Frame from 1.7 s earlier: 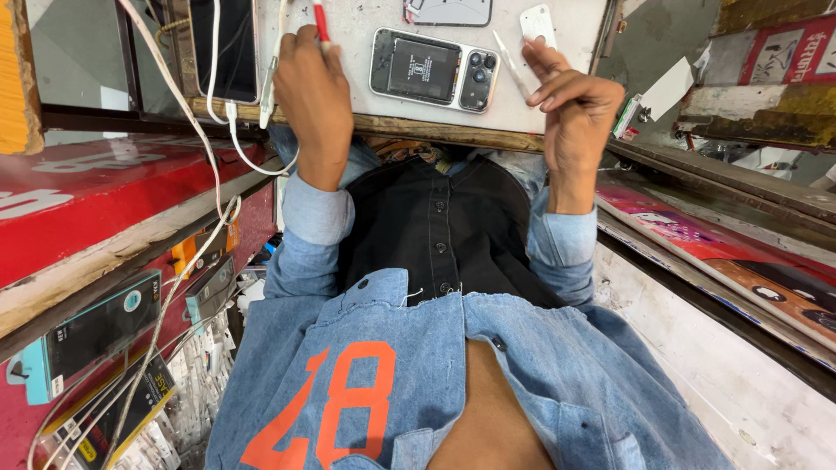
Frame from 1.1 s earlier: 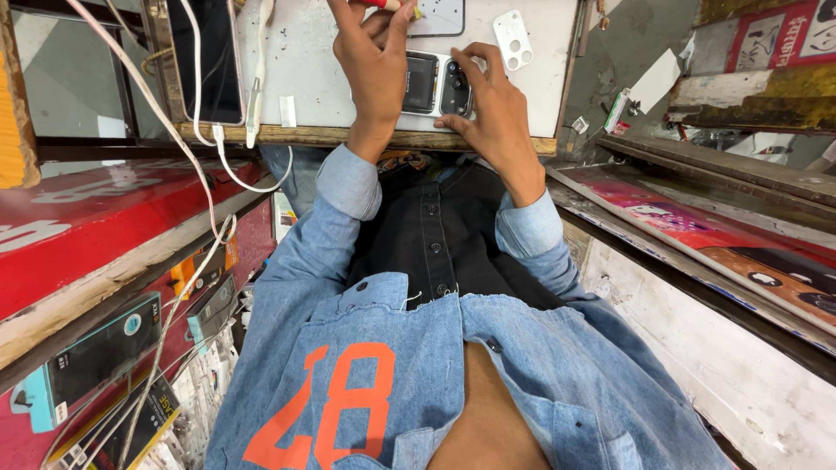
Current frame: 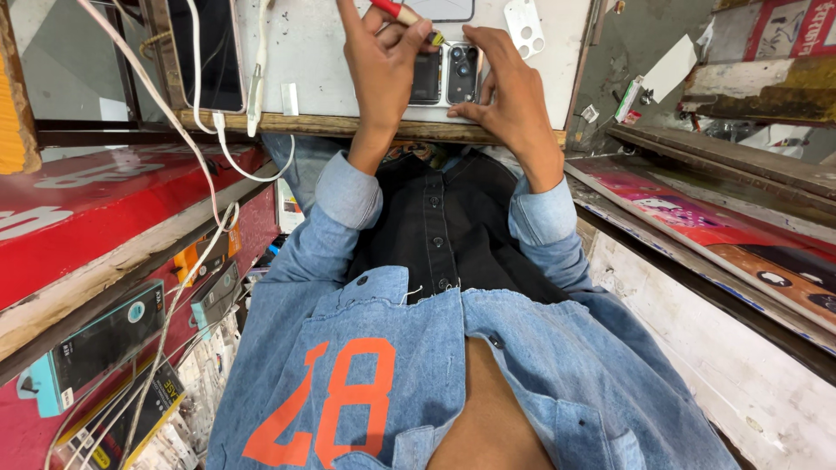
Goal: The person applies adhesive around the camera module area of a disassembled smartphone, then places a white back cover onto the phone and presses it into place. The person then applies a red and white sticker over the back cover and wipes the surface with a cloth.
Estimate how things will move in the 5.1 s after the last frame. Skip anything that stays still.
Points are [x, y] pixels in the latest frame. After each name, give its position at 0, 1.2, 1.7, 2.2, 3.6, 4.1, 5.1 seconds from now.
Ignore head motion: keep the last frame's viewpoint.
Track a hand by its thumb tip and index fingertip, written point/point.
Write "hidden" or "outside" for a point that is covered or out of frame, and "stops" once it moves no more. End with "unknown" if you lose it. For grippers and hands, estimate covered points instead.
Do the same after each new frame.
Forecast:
red and cream pen-shaped tool with a yellow tip: [402, 14] [425, 12] [429, 13] [433, 15] hidden hidden hidden
left hand: [424, 23]/outside [450, 22]/outside [450, 23]/outside [452, 25]/outside [486, 40]/[502, 3] [482, 45]/[499, 4] [479, 50]/outside
right hand: [447, 118]/[464, 34] [455, 114]/[483, 46] [455, 113]/[485, 43] [456, 112]/[486, 45] [464, 108]/[488, 45] [469, 110]/[485, 42] [469, 111]/[486, 50]

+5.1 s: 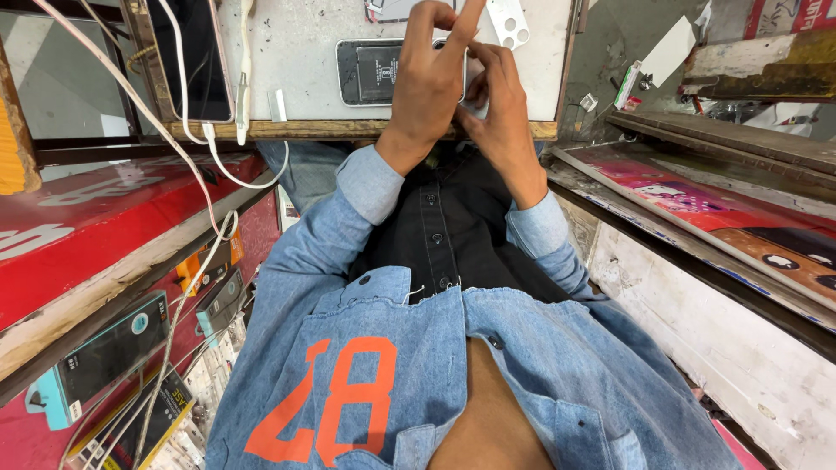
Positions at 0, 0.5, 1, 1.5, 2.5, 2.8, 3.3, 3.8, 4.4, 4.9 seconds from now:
red and cream pen-shaped tool with a yellow tip: hidden hidden hidden hidden hidden outside [406, 62] [415, 63] [421, 69] [478, 101]
left hand: [461, 48]/outside [462, 52]/[478, 12] [458, 41]/outside [450, 44]/outside outside [403, 7]/outside [426, 75]/[376, 20] [435, 75]/[391, 25] [438, 77]/[403, 33] [471, 114]/[501, 93]

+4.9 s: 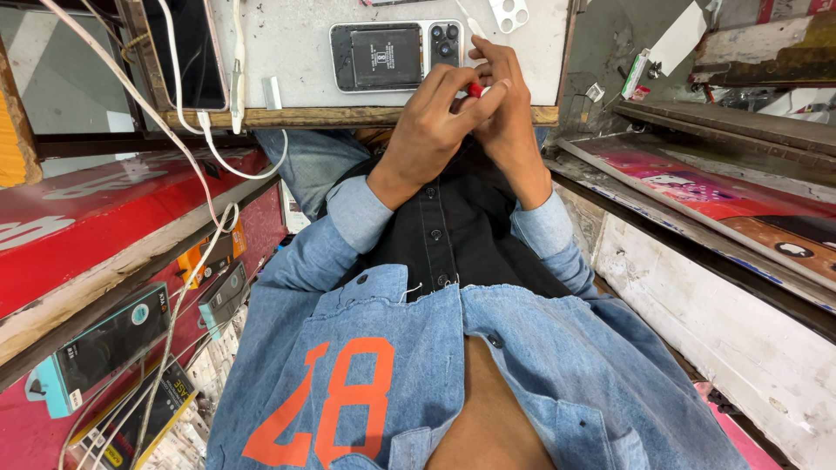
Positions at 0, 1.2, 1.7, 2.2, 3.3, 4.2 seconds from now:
red and cream pen-shaped tool with a yellow tip: [474, 89] [461, 83] [462, 88] hidden outside [279, 26]
left hand: [468, 103]/[498, 80] [469, 98]/[487, 65] [466, 103]/[487, 69] [459, 98]/[492, 52] outside [307, 21]/outside

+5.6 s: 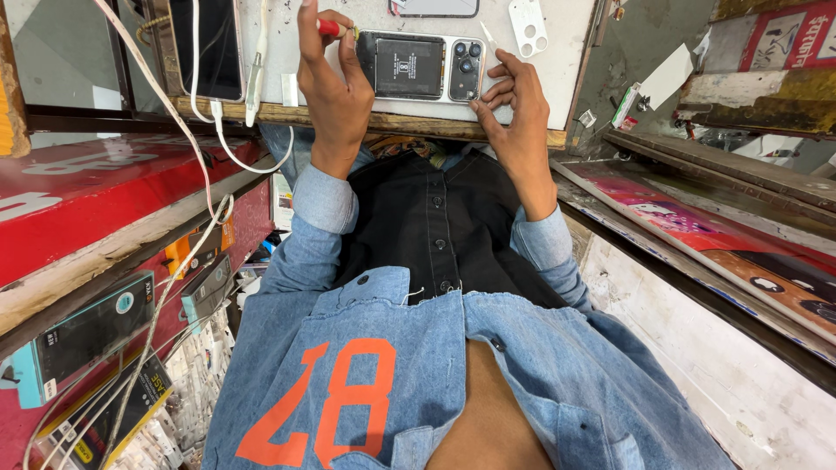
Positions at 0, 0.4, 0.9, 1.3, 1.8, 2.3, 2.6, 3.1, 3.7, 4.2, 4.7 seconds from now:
red and cream pen-shaped tool with a yellow tip: [333, 27] [328, 25] [345, 16] [338, 17] [344, 17] [353, 16] [343, 12] [342, 11] outside outside [322, 21]
left hand: [348, 35]/[310, 5] [347, 33]/[302, 2] [361, 19]/outside [346, 17]/outside [354, 16]/outside [363, 18]/outside [351, 16]/outside [352, 24]/outside outside outside [354, 21]/outside

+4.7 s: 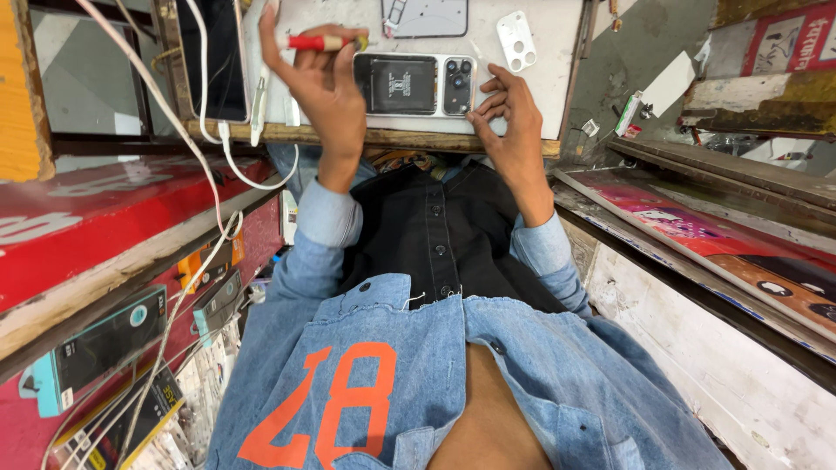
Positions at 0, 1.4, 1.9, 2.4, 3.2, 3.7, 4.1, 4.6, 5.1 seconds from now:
red and cream pen-shaped tool with a yellow tip: [320, 43] [309, 101] [307, 96] [308, 95] [306, 96] [301, 103] [307, 101] stops
left hand: [351, 43]/[275, 13] [336, 103]/[271, 74] [337, 99]/[263, 69] [335, 98]/[264, 68] [337, 97]/[265, 69] [329, 102]/[255, 79] [336, 101]/[263, 76] stops
right hand: [468, 115]/[489, 66] [462, 116]/[480, 75] [463, 115]/[483, 73] [457, 113]/[471, 78] [394, 154]/[369, 107] [399, 140]/[362, 100] [406, 144]/[367, 103] stops

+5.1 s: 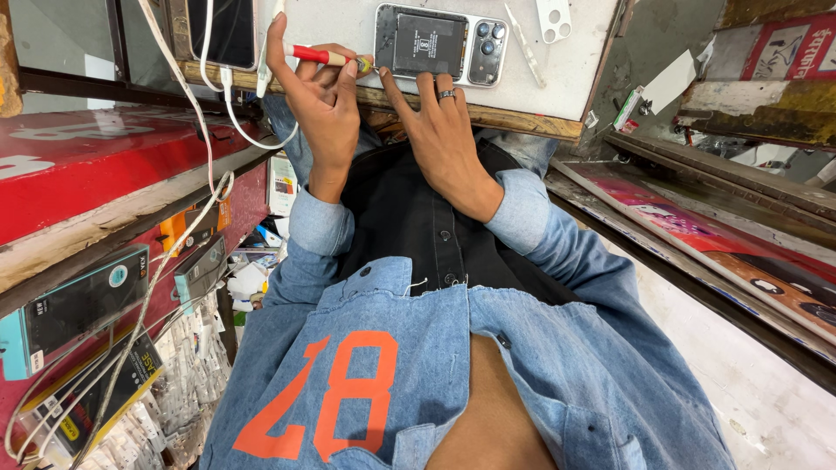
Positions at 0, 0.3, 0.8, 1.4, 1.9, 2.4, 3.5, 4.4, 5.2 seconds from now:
red and cream pen-shaped tool with a yellow tip: [325, 56] [327, 57] [365, 64] [361, 58] [367, 53] [365, 63] hidden hidden hidden
left hand: [352, 61]/[280, 21] [354, 62]/[284, 23] [376, 67]/[360, 32] [372, 58]/[368, 15] [369, 64]/[371, 18] [372, 66]/[366, 29] [374, 70]/[374, 32] outside outside
right hand: [425, 116]/[386, 65] [422, 116]/[389, 64] [420, 123]/[417, 78] [506, 92]/[483, 71] [516, 82]/[499, 71] [516, 77]/[506, 42] [493, 69]/[504, 41] [494, 66]/[503, 42] [492, 66]/[499, 46]

